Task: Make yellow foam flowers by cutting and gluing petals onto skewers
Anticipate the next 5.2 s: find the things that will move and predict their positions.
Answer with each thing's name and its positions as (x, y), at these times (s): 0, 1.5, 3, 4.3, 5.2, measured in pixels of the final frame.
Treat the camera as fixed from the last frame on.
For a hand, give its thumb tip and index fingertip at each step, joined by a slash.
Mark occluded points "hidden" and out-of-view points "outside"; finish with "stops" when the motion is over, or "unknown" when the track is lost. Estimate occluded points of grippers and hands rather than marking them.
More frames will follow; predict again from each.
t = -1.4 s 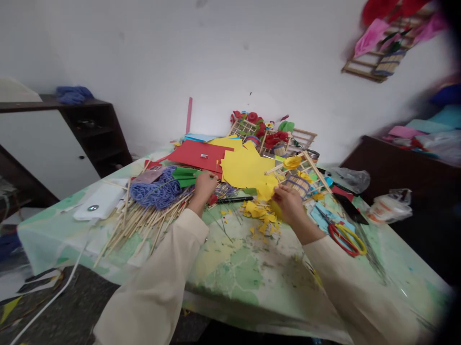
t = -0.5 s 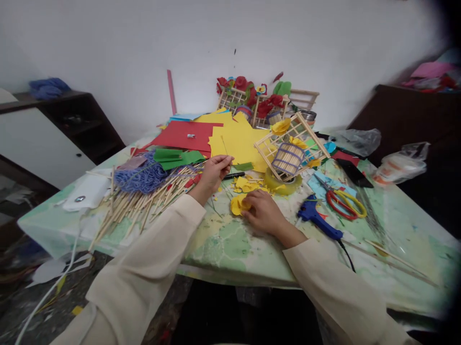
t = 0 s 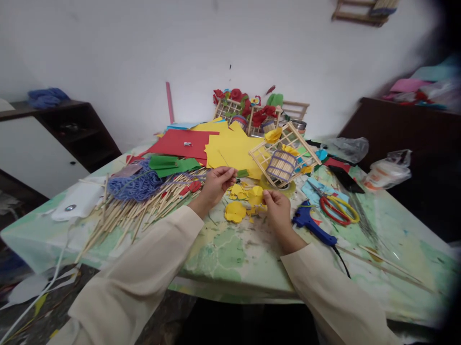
thin wire stem: (228, 164) (226, 166) (253, 200) (249, 197) (249, 209)
yellow foam flower cutout: (257, 195) (254, 197) (253, 194) (246, 185) (249, 181)
left hand: (235, 171)/(236, 172) (235, 171)/(235, 174) (252, 190)/(252, 190) (249, 190)/(244, 173) (250, 186)/(247, 173)
right hand: (264, 191)/(260, 198) (265, 202)/(256, 201) (258, 200)/(253, 204) (254, 203)/(249, 205) (257, 189)/(262, 175)

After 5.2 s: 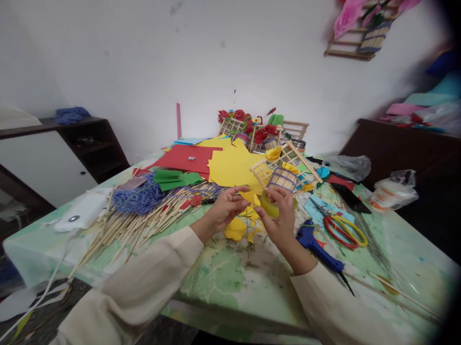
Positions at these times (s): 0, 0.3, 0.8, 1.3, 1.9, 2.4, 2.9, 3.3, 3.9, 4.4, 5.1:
thin wire stem: (248, 226) (252, 222) (254, 226) (247, 219) hidden hidden hidden hidden hidden hidden (234, 202)
yellow foam flower cutout: (249, 197) (250, 199) (251, 199) (246, 195) (248, 197) (251, 202) (253, 201) (252, 200) (253, 200) (252, 201) (236, 183)
blue hot glue gun: (315, 245) (315, 245) (315, 245) (308, 237) (311, 232) (267, 237) (271, 233) (273, 232) (274, 231) (272, 231) (304, 235)
left hand: (249, 202)/(248, 189) (251, 207)/(249, 195) (251, 209)/(249, 197) (246, 202)/(243, 191) (246, 202)/(241, 191) (252, 208)/(247, 196) (252, 210)/(247, 197) (252, 209)/(246, 196) (252, 208)/(247, 196) (251, 207)/(246, 195) (235, 189)/(230, 179)
right hand: (257, 206)/(262, 192) (257, 202)/(255, 202) (258, 202)/(256, 205) (314, 232)/(317, 221) (314, 243)/(318, 241) (261, 249)/(268, 246) (265, 241)/(272, 244) (266, 239)/(273, 246) (267, 237)/(275, 247) (265, 238)/(276, 248) (298, 242)/(309, 245)

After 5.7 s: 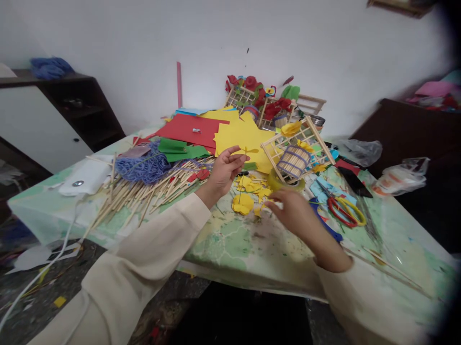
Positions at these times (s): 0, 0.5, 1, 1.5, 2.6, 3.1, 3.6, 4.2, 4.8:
thin wire stem: (242, 176) (246, 179) (248, 180) (244, 176) (248, 185) (265, 195) (262, 193) (263, 194) hidden
yellow foam flower cutout: (247, 150) (251, 155) (252, 155) (244, 149) (249, 158) (269, 164) (264, 166) (267, 167) (257, 161)
yellow foam flower cutout: hidden (242, 201) (244, 200) (244, 201) (249, 185) (267, 185) (259, 176) (260, 175) (253, 167)
stack of yellow foam flower cutouts: (243, 204) (243, 204) (244, 213) (240, 216) stops
left hand: (246, 159)/(239, 149) (251, 161)/(242, 151) (253, 162)/(243, 150) (246, 157)/(235, 148) (254, 165)/(242, 156) (263, 176)/(262, 177) (258, 178)/(257, 176) (260, 179)/(260, 175) (251, 169)/(251, 165)
right hand: (270, 204)/(273, 202) (249, 208)/(250, 204) (254, 197)/(255, 204) (251, 199)/(255, 206) (253, 200)/(250, 190) (261, 191)/(263, 183) (262, 190)/(264, 189) stops

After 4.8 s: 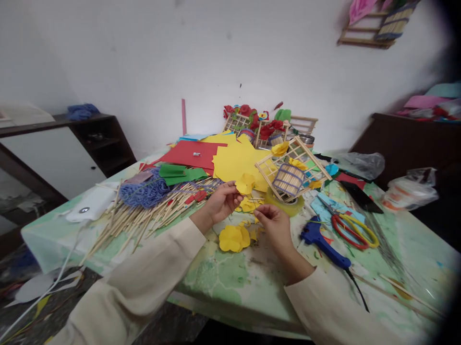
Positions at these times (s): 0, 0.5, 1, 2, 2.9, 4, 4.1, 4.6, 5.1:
yellow foam flower cutout: (247, 181) (251, 188) (257, 197) (245, 186) (253, 193) (257, 200) (256, 201) (258, 204) (259, 206)
yellow foam flower cutout: (243, 188) (249, 194) (254, 203) (243, 191) (250, 198) (254, 204) (254, 207) (255, 209) (256, 210)
left hand: (242, 190)/(241, 186) (247, 195)/(246, 192) (251, 202)/(250, 199) (239, 194)/(238, 191) (248, 199)/(248, 195) (252, 204)/(251, 201) (252, 206)/(251, 203) (254, 210)/(254, 206) (254, 211)/(253, 207)
right hand: (254, 211)/(256, 212) (270, 201)/(273, 202) (282, 196)/(284, 200) (276, 200)/(272, 200) (278, 197)/(283, 196) (296, 194)/(299, 194) (297, 194)/(299, 193) (281, 206)/(275, 205) (275, 208)/(269, 208)

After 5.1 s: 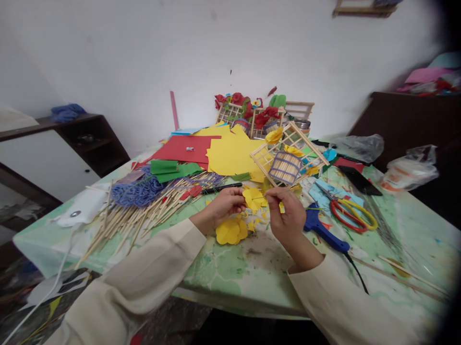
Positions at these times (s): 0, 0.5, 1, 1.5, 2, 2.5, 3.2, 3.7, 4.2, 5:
yellow foam flower cutout: (254, 196) (255, 195) (252, 193) (250, 190) (249, 182) (248, 182) (250, 185) stops
yellow foam flower cutout: (252, 201) (253, 200) (251, 198) (248, 194) (245, 187) (245, 187) (247, 191) stops
left hand: (249, 202)/(249, 198) (250, 202)/(250, 197) (247, 199)/(249, 195) (247, 197)/(250, 193) (245, 190)/(245, 185) (236, 188)/(242, 184) (251, 200)/(253, 187) (250, 195)/(254, 189) (251, 198)/(253, 190) (253, 197)/(251, 195)
right hand: (270, 198)/(264, 198) (258, 200)/(256, 191) (256, 201)/(257, 186) (252, 201)/(255, 187) (251, 201)/(251, 202) (253, 206)/(250, 207) (252, 208)/(247, 208) (251, 212)/(246, 211) (252, 213)/(245, 213) (269, 196)/(270, 179)

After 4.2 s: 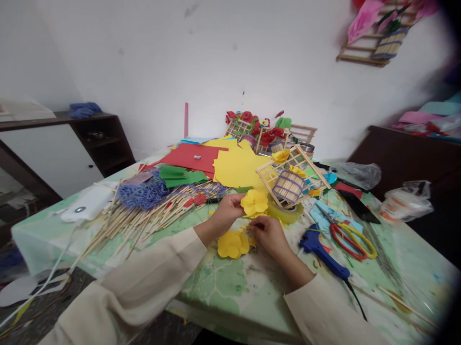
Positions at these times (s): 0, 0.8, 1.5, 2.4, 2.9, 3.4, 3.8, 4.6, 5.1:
yellow foam flower cutout: (255, 201) (257, 202) (260, 206) (259, 206) (261, 211) stops
yellow foam flower cutout: (252, 206) (255, 207) (257, 211) (256, 209) (258, 214) stops
left hand: (258, 213)/(260, 205) (260, 212)/(258, 210) (261, 215)/(256, 217) (259, 217)/(257, 215) (263, 221)/(260, 221) (265, 220)/(262, 219) (263, 215)/(257, 217) (262, 217)/(260, 214) (263, 218)/(261, 215)
right hand: (254, 228)/(247, 227) (276, 213)/(277, 197) (268, 217)/(262, 204) (265, 220)/(257, 211) (269, 218)/(265, 211) (268, 223)/(263, 213) (271, 226)/(264, 216) (267, 227)/(263, 212) (263, 228)/(260, 214)

